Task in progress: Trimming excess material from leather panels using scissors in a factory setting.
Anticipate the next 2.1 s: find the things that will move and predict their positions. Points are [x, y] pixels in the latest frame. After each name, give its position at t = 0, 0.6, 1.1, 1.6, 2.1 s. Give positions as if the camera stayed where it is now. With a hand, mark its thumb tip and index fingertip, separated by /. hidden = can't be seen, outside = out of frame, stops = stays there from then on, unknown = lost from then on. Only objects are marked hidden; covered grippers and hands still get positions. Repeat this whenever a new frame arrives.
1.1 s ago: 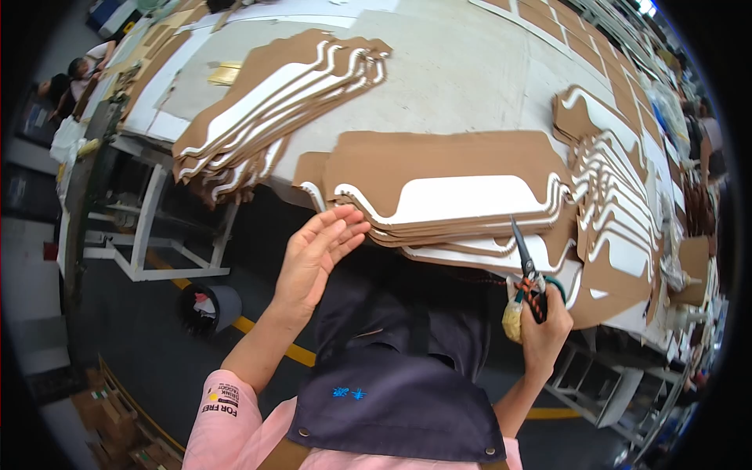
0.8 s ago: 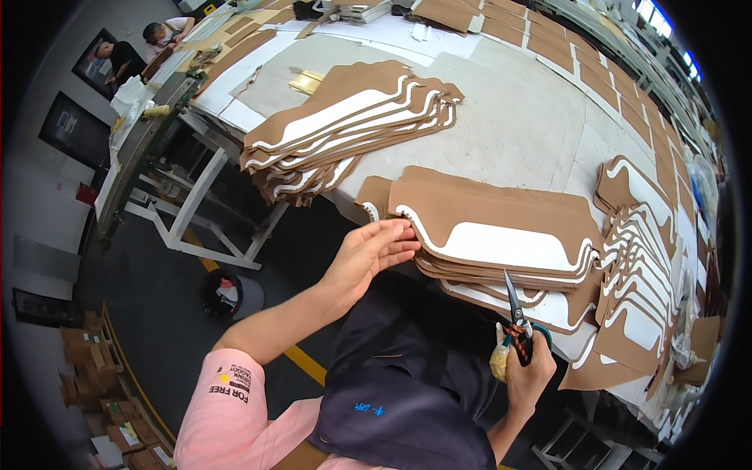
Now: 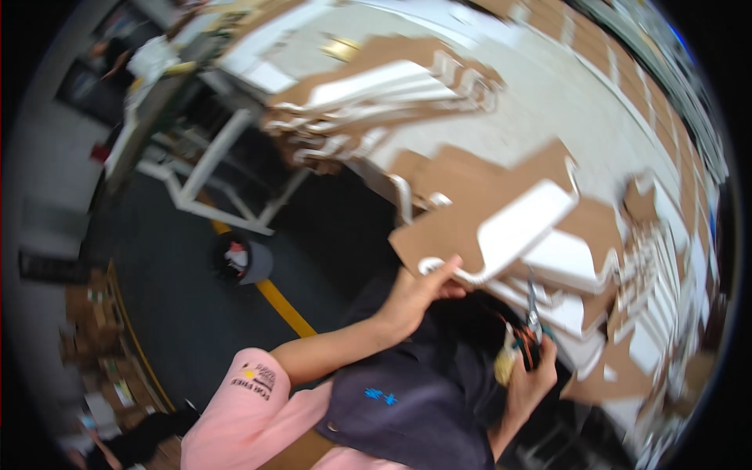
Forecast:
scissors with teal wrapped handles: [531, 331] [485, 354] [478, 346] [477, 346] [493, 337]
left hand: [457, 262]/[459, 253] [464, 286]/[470, 279] [461, 289]/[467, 281] [461, 289]/[469, 282] [465, 284]/[475, 280]
right hand: [520, 353]/[538, 336] [470, 369]/[500, 357] [466, 364]/[498, 353] [464, 366]/[489, 358] [487, 355]/[517, 338]

